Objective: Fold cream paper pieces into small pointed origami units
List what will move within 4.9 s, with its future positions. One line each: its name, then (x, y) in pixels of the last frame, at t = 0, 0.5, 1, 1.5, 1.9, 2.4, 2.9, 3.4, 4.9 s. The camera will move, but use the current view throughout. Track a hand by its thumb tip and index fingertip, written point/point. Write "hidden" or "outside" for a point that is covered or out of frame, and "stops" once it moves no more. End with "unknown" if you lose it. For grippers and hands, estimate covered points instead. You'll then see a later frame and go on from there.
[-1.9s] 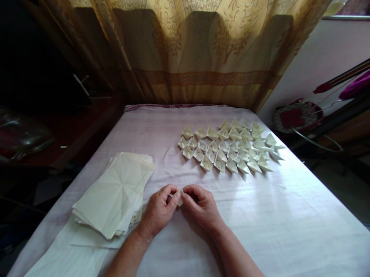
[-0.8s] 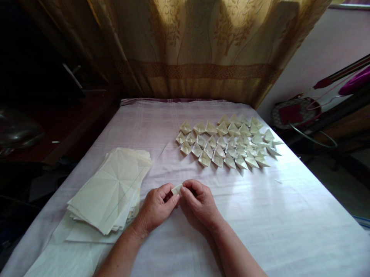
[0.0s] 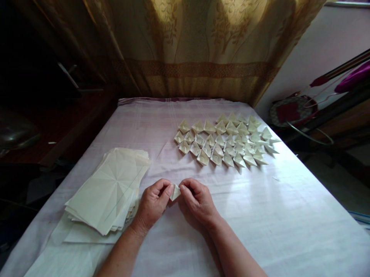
left hand: (173, 186)/(172, 193) (174, 189)/(175, 195) (173, 187)/(173, 193) (171, 187)/(172, 193) (170, 186)/(172, 191) (169, 184)/(169, 186) (165, 187)/(172, 187) (176, 195)/(178, 195) (170, 188)/(169, 189)
right hand: (183, 187)/(181, 194) (179, 189)/(180, 195) (179, 188)/(179, 194) (179, 187)/(179, 194) (179, 187)/(179, 194) (185, 183)/(184, 187) (191, 184)/(190, 190) (191, 186)/(189, 190) (181, 186)/(181, 187)

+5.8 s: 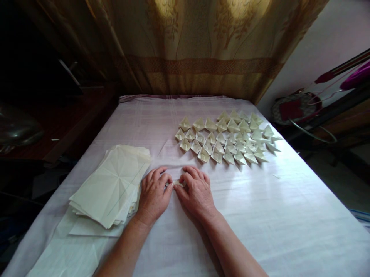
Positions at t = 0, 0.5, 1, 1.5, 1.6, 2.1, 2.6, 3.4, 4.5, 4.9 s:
small cream origami boat: (176, 183) (175, 184) (175, 184) (174, 185) (174, 185) (175, 184) (178, 184) (181, 191) (176, 180) (175, 181)
left hand: (169, 184)/(170, 184) (165, 183)/(167, 185) (161, 182)/(164, 183) (159, 181)/(163, 182) (158, 182)/(163, 182) (165, 181)/(165, 180) (168, 183)/(169, 181) (169, 188)/(176, 190) (172, 184)/(173, 186) (172, 184)/(172, 181)
right hand: (177, 184)/(179, 184) (186, 185)/(180, 184) (188, 185)/(181, 185) (187, 185)/(181, 184) (187, 185)/(181, 184) (187, 181)/(184, 182) (193, 183)/(183, 181) (184, 184)/(181, 187) stops

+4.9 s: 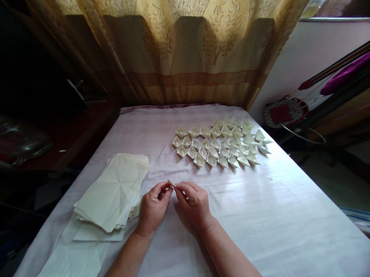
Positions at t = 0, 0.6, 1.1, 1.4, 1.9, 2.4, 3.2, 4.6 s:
small cream origami boat: (172, 185) (169, 187) (169, 188) (170, 188) (172, 197) (174, 198) (171, 193) (174, 199)
left hand: (170, 189)/(170, 186) (169, 190)/(171, 186) (168, 193)/(168, 187) (169, 196)/(170, 189) (172, 194)/(170, 195) (173, 195)/(171, 198) (170, 189)/(168, 192) (175, 195)/(174, 199)
right hand: (180, 188)/(173, 189) (172, 193)/(171, 191) (172, 195)/(171, 190) (172, 196)/(171, 189) (170, 200)/(172, 183) (173, 198)/(173, 183) (174, 194)/(173, 185) (175, 196)/(178, 200)

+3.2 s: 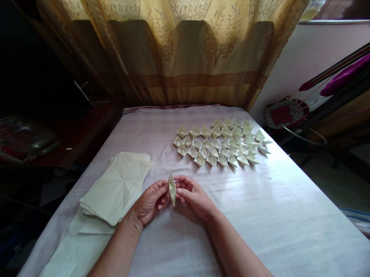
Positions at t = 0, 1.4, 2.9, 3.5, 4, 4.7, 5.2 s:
small cream origami boat: (172, 189) (175, 195) (173, 182) (174, 185) (176, 184) (173, 183) (191, 161)
left hand: (171, 186)/(169, 189) (176, 191)/(175, 195) (168, 181)/(167, 180) (167, 184)/(169, 182) (166, 182)/(169, 182) (165, 179)/(166, 180) (163, 181)/(166, 178)
right hand: (175, 190)/(174, 182) (176, 192)/(179, 197) (181, 184)/(176, 184) (181, 185)/(177, 186) (184, 183)/(180, 180) (184, 188)/(179, 188) (195, 167)/(195, 171)

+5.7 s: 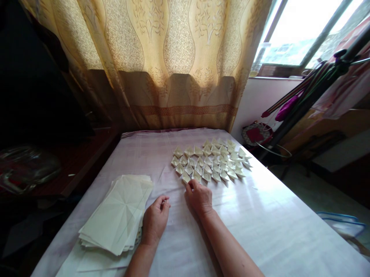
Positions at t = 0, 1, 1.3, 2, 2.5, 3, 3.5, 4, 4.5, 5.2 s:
creased cream paper sheet: (119, 212) (119, 212) (119, 212) (121, 210) (121, 207) (172, 192) (189, 216) (185, 222) (181, 220) (183, 219)
left hand: (166, 203)/(168, 200) (170, 206)/(173, 201) (143, 212)/(136, 198) (125, 214)/(128, 216) (132, 215)/(133, 213) (166, 216)/(167, 217) (176, 234)/(186, 226) (177, 246)/(186, 238) (174, 226)/(174, 207) (189, 244)/(188, 220)
right hand: (190, 184)/(190, 187) (193, 203)/(190, 203) (195, 207)/(191, 207) (194, 208)/(191, 207) (195, 211)/(191, 210) (206, 209)/(203, 195) (215, 221)/(208, 219) (210, 230)/(205, 234) (197, 212)/(197, 220) (197, 211)/(198, 220)

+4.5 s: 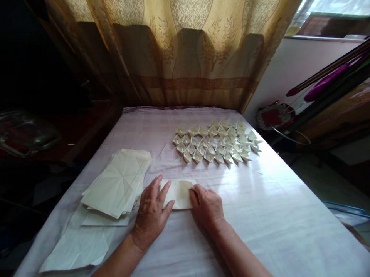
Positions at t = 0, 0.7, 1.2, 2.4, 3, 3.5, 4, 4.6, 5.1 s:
left hand: (169, 199)/(170, 182) (182, 215)/(184, 196) (182, 214)/(183, 196) (182, 213)/(182, 196) (181, 211)/(182, 196) (182, 203)/(182, 195) (177, 205)/(182, 195) (161, 209)/(178, 200) (190, 240)/(190, 208)
right hand: (194, 190)/(193, 196) (193, 189)/(193, 196) (194, 189)/(194, 190) (195, 190)/(194, 191) (187, 199)/(189, 196) (186, 201)/(188, 194) (200, 204)/(194, 196) stops

